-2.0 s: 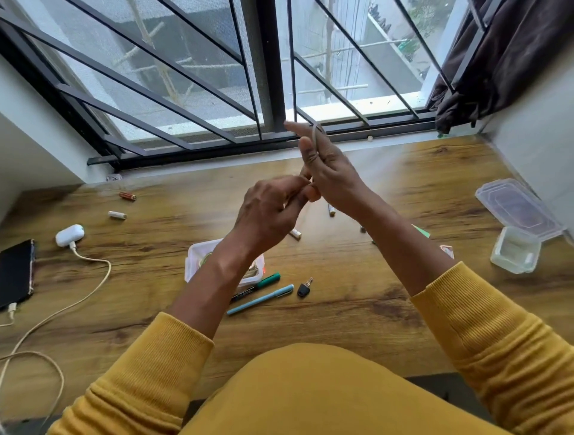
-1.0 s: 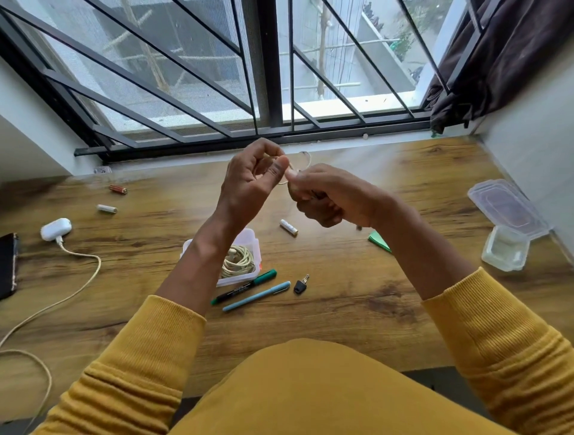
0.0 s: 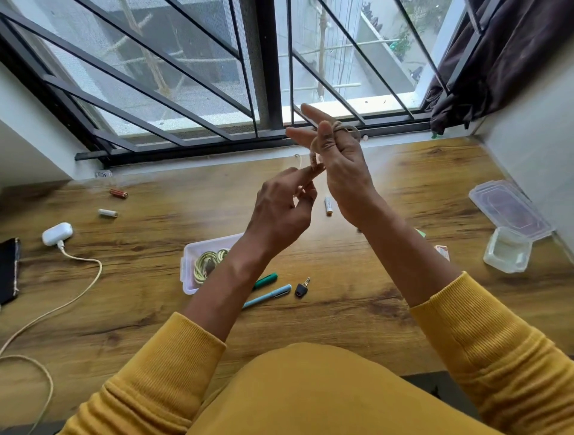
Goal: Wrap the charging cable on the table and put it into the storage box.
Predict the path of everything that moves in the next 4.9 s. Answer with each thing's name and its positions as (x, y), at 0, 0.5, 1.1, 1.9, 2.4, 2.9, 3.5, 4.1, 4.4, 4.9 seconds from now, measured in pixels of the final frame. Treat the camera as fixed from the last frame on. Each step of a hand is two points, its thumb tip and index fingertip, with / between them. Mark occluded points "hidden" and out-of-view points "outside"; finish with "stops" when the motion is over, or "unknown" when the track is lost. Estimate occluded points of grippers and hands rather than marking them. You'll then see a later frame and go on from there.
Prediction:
beige charging cable: (334, 135) (350, 129) (303, 162) (299, 188) (292, 162) (312, 149) (313, 182) (279, 193) (289, 174) (311, 162)
left hand: (311, 191)/(322, 162) (318, 184)/(321, 185) (290, 170)/(292, 161) (288, 179)/(299, 171) (282, 174)/(293, 177) (309, 199)/(322, 210) (293, 178)/(292, 192) (263, 169)/(266, 190) (263, 175)/(272, 196) (308, 204)/(307, 212)
right hand: (326, 125)/(308, 111) (319, 133)/(317, 114) (291, 169)/(304, 198) (298, 206)/(321, 215) (303, 168)/(311, 192) (318, 118)/(285, 119) (304, 154)/(293, 186) (275, 194)/(294, 217) (286, 154)/(280, 182) (311, 131)/(301, 135)

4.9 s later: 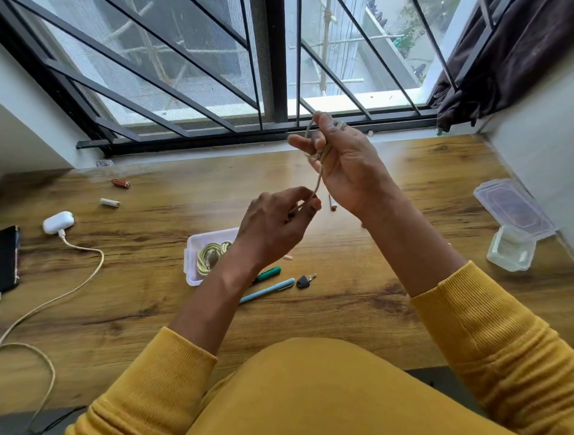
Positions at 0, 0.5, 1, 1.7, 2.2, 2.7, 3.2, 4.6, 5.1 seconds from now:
beige charging cable: (321, 154) (303, 183) (284, 178) (310, 188) (284, 196) (310, 176) (308, 177) (305, 190) (283, 196)
left hand: (316, 197)/(315, 205) (278, 153)/(275, 170) (267, 144)/(285, 156) (284, 152)/(290, 169) (288, 161)/(292, 183) (289, 191)/(293, 184) (293, 184)/(295, 181) (292, 168)/(281, 184) (304, 185)/(293, 185)
right hand: (322, 123)/(312, 127) (303, 144)/(277, 182) (296, 169)/(294, 190) (296, 167)/(292, 191) (292, 179)/(305, 190) (318, 141)/(289, 146) (311, 145)/(276, 146) (292, 158)/(296, 189) (291, 148)/(276, 182)

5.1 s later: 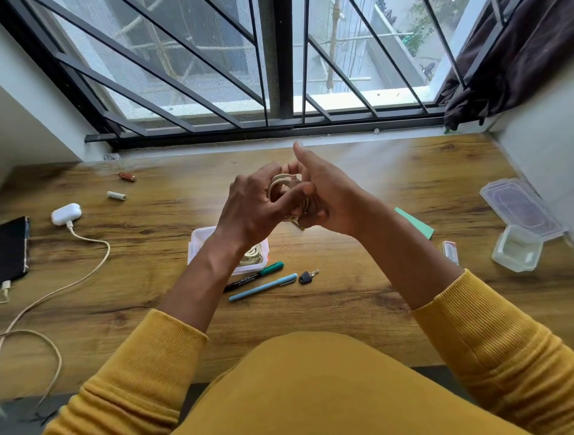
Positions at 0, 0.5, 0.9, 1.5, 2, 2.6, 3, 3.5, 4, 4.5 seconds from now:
beige charging cable: (287, 190) (272, 189) (261, 186) (275, 205) (280, 205) (265, 186) (268, 171) (272, 167) (273, 170) (275, 180)
left hand: (308, 179)/(297, 179) (266, 154)/(272, 176) (244, 149)/(256, 181) (263, 171)/(260, 205) (263, 169)/(266, 207) (239, 156)/(268, 185) (242, 156)/(260, 169) (245, 147)/(263, 168) (250, 152)/(267, 175) (258, 159)/(263, 174)
right hand: (296, 143)/(280, 177) (277, 171)/(270, 172) (272, 181)/(279, 174) (287, 169)/(284, 165) (288, 165)/(297, 152) (272, 178)/(282, 185) (297, 162)/(303, 170) (288, 182)/(282, 174) (287, 177)/(287, 164) (286, 182)/(285, 174)

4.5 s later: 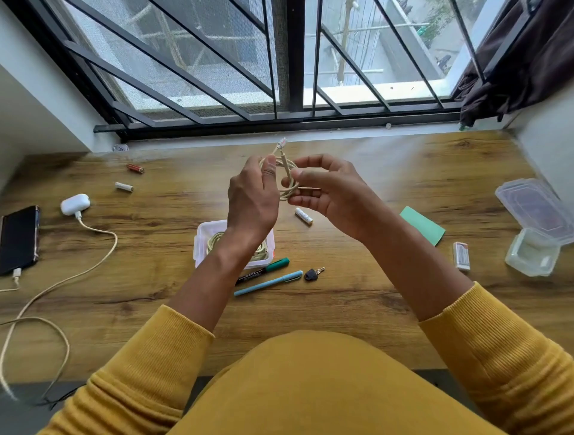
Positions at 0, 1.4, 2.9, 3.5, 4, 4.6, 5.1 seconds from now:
beige charging cable: (283, 176) (276, 173) (276, 170) (279, 175) (257, 200) (222, 209) (211, 229)
left hand: (266, 154)/(271, 169) (250, 148)/(246, 141) (271, 153)/(271, 152) (281, 170)/(276, 155) (260, 191)/(252, 183) (227, 188)/(226, 185) (219, 225)/(219, 208)
right hand: (295, 178)/(293, 169) (287, 165)/(295, 159) (290, 164)/(298, 150) (290, 160)/(294, 157) (269, 186)/(274, 175) (238, 193)/(240, 190) (230, 214)/(231, 212)

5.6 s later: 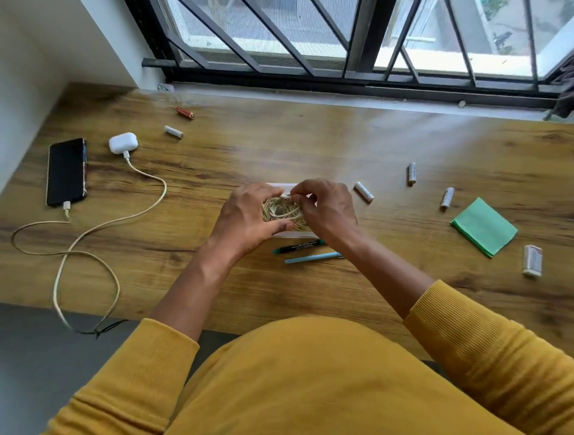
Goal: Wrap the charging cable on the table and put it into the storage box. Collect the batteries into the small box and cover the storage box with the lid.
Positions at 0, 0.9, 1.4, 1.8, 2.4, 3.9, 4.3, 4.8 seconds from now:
beige charging cable: (282, 209) (288, 214) (293, 213) stops
clear plastic lid: outside outside outside outside outside outside (515, 135) (341, 158)
left hand: (293, 227)/(280, 190) (289, 219)/(284, 190) (275, 200)/(281, 175) (317, 186)/(329, 171) (491, 200)/(506, 192) outside (499, 112)/(497, 102) (292, 152)/(300, 165)
right hand: (296, 195)/(293, 192) (295, 212)/(292, 197) (299, 199)/(296, 188) (338, 189)/(334, 180) (538, 206)/(535, 197) outside outside (416, 161)/(408, 164)

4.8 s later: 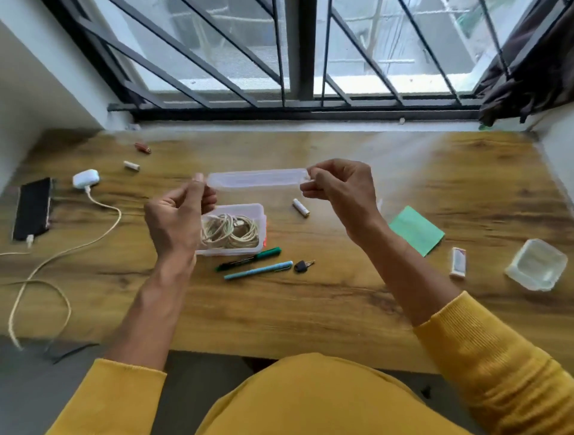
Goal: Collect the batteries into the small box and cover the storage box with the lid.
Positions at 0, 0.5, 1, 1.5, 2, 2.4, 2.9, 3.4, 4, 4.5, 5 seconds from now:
beige charging cable: (218, 229) (218, 229) (218, 229) (218, 229) (218, 229) (218, 229) (218, 229) (218, 229) (218, 229) (218, 229) (225, 211)
clear plastic lid: (258, 178) (230, 212) (234, 225) (234, 228) (234, 227) (235, 227) (234, 227) (235, 226) (233, 226) (233, 226) (248, 208)
clear storage box with orange latches: (229, 230) (229, 230) (229, 230) (229, 230) (229, 230) (229, 230) (229, 230) (229, 230) (228, 229) (228, 230) (242, 215)
left hand: (200, 177)/(210, 187) (182, 217)/(178, 214) (189, 221)/(180, 217) (191, 225)/(184, 222) (195, 227)/(187, 220) (196, 230)/(198, 221) (194, 229)/(190, 228) (190, 226)/(186, 235) (192, 224)/(185, 226) (190, 224)/(182, 231) (200, 209)/(196, 203)
right hand: (316, 176)/(309, 179) (258, 212)/(266, 191) (251, 219)/(263, 201) (251, 223)/(261, 204) (255, 219)/(266, 205) (254, 223)/(259, 220) (252, 222)/(261, 224) (252, 221)/(259, 215) (253, 222)/(269, 227) (254, 219)/(265, 224) (270, 206)/(281, 198)

